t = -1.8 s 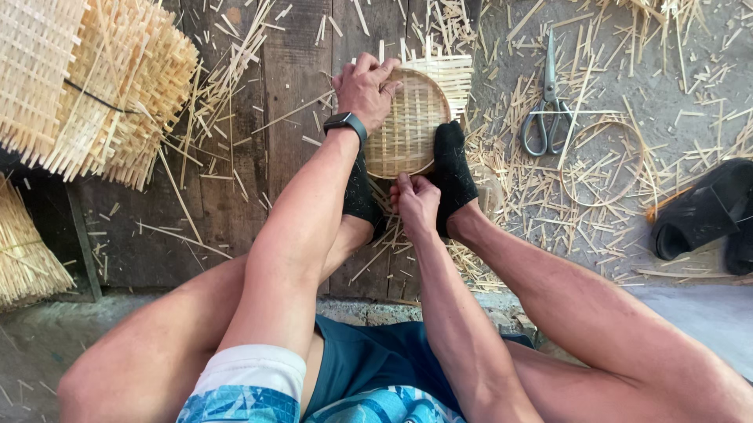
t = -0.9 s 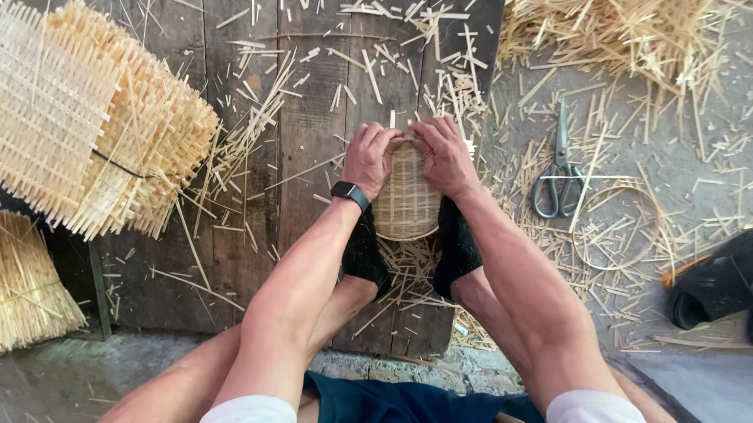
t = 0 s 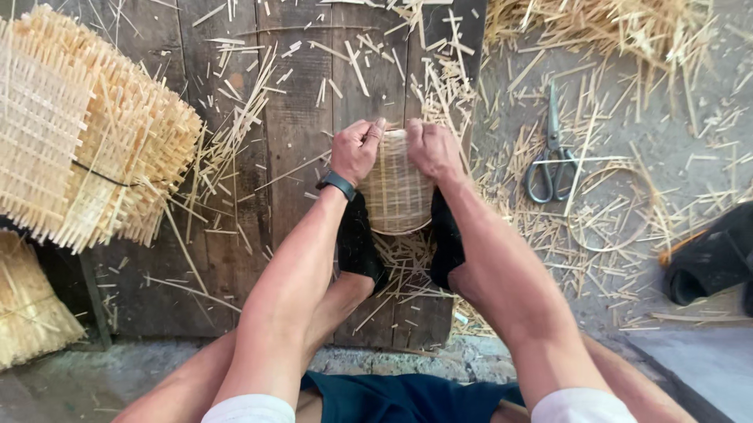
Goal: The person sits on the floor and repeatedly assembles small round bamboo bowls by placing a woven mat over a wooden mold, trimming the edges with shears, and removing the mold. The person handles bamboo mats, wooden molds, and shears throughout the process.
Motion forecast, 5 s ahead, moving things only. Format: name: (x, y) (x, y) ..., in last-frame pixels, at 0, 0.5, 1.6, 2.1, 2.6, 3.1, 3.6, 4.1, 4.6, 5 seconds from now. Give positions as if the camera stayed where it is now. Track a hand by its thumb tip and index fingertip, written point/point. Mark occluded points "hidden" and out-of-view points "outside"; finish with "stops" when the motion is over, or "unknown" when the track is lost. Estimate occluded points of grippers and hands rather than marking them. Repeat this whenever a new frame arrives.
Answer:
round woven bamboo bowl: (397, 184) (395, 179) (442, 171) (415, 200) (411, 187) (429, 197) (434, 205) (429, 205) stops
round wooden mold: hidden hidden (415, 163) (406, 196) (407, 189) (425, 194) (428, 202) (423, 202) stops
large metal shears: (553, 149) (553, 149) (553, 149) (553, 149) (541, 167) (498, 194) (495, 187) (489, 187) stops
left hand: (380, 124)/(380, 131) (385, 109)/(376, 133) (408, 188)/(407, 192) (441, 217)/(418, 170) (432, 217)/(438, 173) (452, 218)/(431, 165) (441, 230)/(450, 172) (436, 237)/(458, 186) (441, 239)/(451, 178) (443, 229)/(443, 176)
right hand: (415, 120)/(415, 142) (401, 132)/(419, 103) (633, 255)/(641, 234) (528, 206)/(552, 186) (525, 200)/(539, 188) (494, 210)/(522, 193) (503, 200)/(528, 189) (501, 203)/(527, 191) (504, 195)/(520, 187) (502, 195)/(518, 186)

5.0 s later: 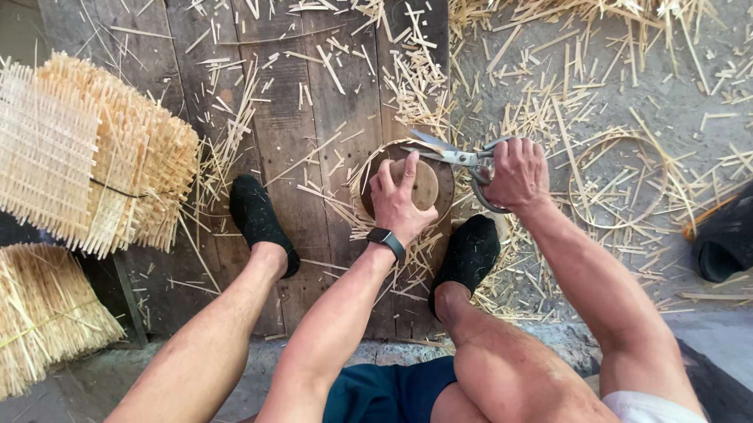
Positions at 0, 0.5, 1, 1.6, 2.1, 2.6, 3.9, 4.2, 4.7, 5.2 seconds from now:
round woven bamboo bowl: (406, 187) (402, 188) (400, 189) (393, 184) (388, 185) (394, 186) (409, 189) (415, 188) (410, 200) (413, 185)
round wooden mold: (408, 187) (405, 188) (404, 190) (396, 186) (390, 188) (395, 189) (408, 193) (408, 193) (408, 201) (410, 182)
large metal shears: (468, 160) (466, 157) (460, 156) (466, 156) (467, 154) (467, 155) (549, 114) stops
left hand: (427, 206)/(413, 151) (415, 225)/(430, 165) (413, 227)/(425, 169) (410, 228)/(414, 166) (420, 212)/(393, 157) (422, 208)/(398, 155) (409, 140)/(398, 142) (426, 142)/(413, 141) (369, 198)/(366, 195) (367, 196)/(373, 197)
right hand: (492, 168)/(508, 157) (494, 158)/(506, 157) (483, 162)/(499, 152) (495, 158)/(507, 155) (490, 159)/(508, 152) (491, 159)/(506, 151) (456, 183)/(461, 175) (452, 180)/(458, 183) (449, 205)/(453, 201) (456, 203)/(458, 197)

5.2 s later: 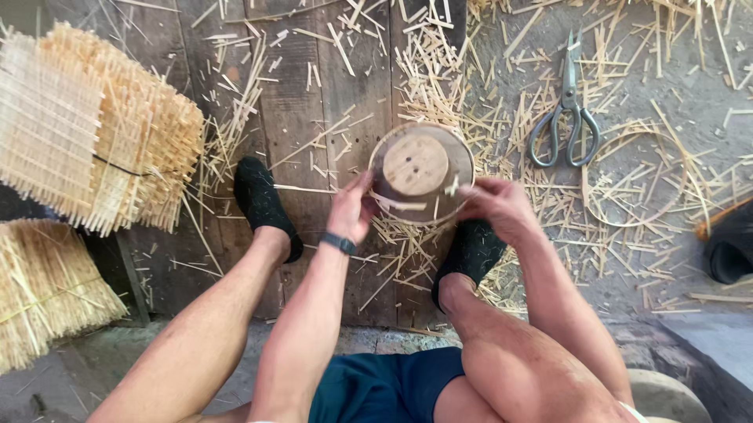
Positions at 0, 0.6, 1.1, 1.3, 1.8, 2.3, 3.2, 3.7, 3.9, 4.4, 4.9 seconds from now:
round woven bamboo bowl: (421, 173) (417, 172) (428, 155) (394, 163) (359, 154) (360, 157) (361, 155) (381, 168) (390, 157) (394, 160) (387, 160)
round wooden mold: (419, 169) (418, 171) (443, 173) (462, 176) (520, 191) (522, 202) (548, 183) (555, 188) stops
left hand: (374, 183)/(380, 183) (387, 191)/(391, 190) (400, 175)/(413, 151) (345, 142)/(363, 163) (312, 156)/(315, 151) (322, 171)/(321, 167) (357, 104)/(350, 95) (331, 135)/(336, 131) (336, 145)/(341, 142) (334, 143)/(346, 141) (325, 151)/(335, 152)
right hand: (466, 193)/(468, 186) (457, 188)/(488, 171) (434, 195)/(471, 151) (475, 187)/(485, 155) (540, 207)/(534, 174) (540, 212)/(536, 186) (489, 194)/(517, 157) (429, 190)/(433, 179) (443, 160)/(448, 148) stops

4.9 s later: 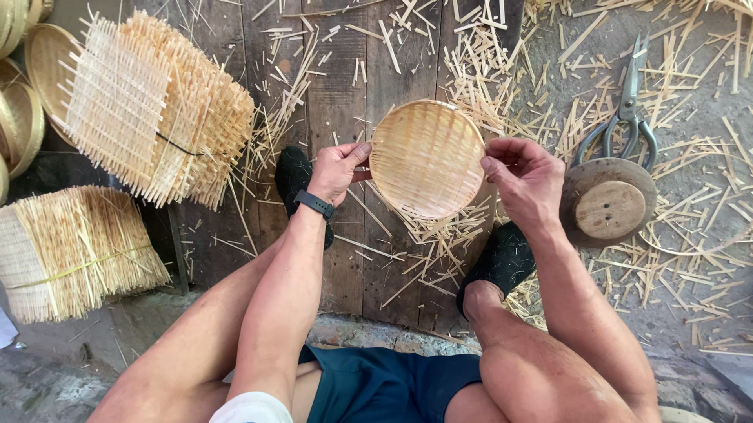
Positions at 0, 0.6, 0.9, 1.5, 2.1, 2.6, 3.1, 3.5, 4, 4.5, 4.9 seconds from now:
round woven bamboo bowl: (427, 159) (426, 158) (426, 157) (427, 156) (428, 157) (402, 88) outside outside stops
left hand: (367, 146)/(377, 147) (376, 152)/(380, 155) (375, 150)/(381, 156) (376, 150)/(379, 149) (371, 156)/(373, 148) (360, 121)/(356, 113) outside outside outside (333, 74)/(330, 59) (607, 141)/(645, 103)
right hand: (485, 160)/(492, 146) (477, 152)/(479, 142) (478, 151)/(479, 141) (477, 147)/(479, 137) (483, 150)/(486, 144) (533, 232)/(537, 225) (533, 269)/(537, 270) (510, 317)/(515, 311) (740, 273)/outside outside outside

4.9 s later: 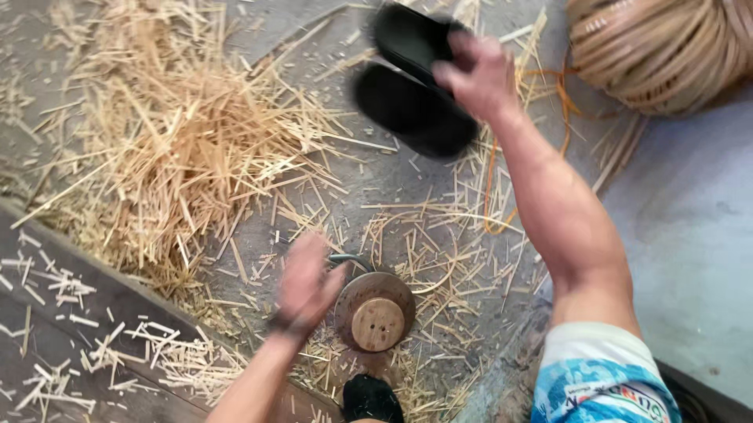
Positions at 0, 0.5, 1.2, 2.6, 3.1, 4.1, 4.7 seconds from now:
round wooden mold: (375, 315) (375, 315) (375, 315) (254, 412) (226, 403) outside outside
large metal shears: (339, 261) (339, 261) (339, 261) (318, 225) (380, 285) (505, 341) (571, 287)
black slide sandal: (414, 112) (354, 60) stops
black slide sandal: (426, 43) outside stops
bundle of bamboo hoops: (665, 49) (671, 28) (554, 118) (495, 98) stops
left hand: (336, 274)/(320, 238) (367, 223)/(369, 199) (362, 200)/(341, 173) outside outside/(210, 418) (344, 396)/(331, 382) (332, 394)/(321, 381)
right hand: (459, 77)/(467, 57) (620, 48)/(643, 47) (500, 283)/(514, 284) (327, 268)/(329, 241) (385, 308)/(391, 300) (491, 354)/(495, 365) (553, 304)/(549, 308)

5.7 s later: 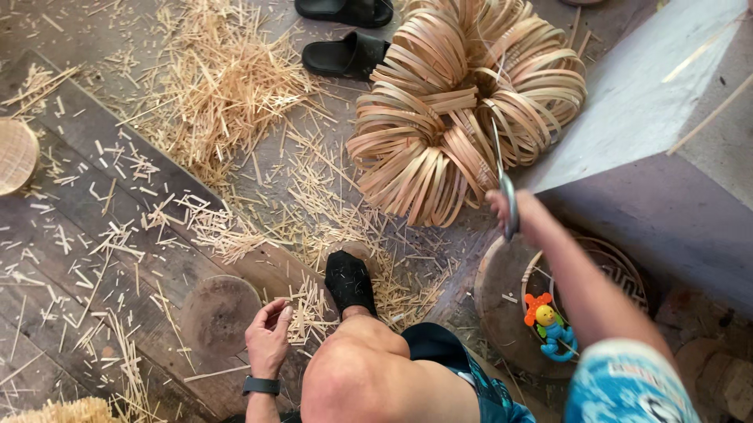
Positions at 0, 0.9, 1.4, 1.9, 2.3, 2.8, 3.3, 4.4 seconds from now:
large metal shears: (502, 176) (380, 231) stops
square woven bamboo mat: outside outside outside outside outside (236, 310) (260, 310) (247, 327)
left hand: (287, 311)/(281, 302) (228, 354)/(223, 350) outside outside outside (262, 353)/(255, 342) (219, 332)/(211, 323) (229, 325)/(198, 314)
right hand: (484, 196)/(492, 210) (288, 300)/(294, 291) (292, 295)/(299, 290) (299, 307)/(304, 300) (294, 268)/(301, 275) (267, 265)/(273, 262) (294, 305)/(311, 292) (242, 309)/(210, 286)

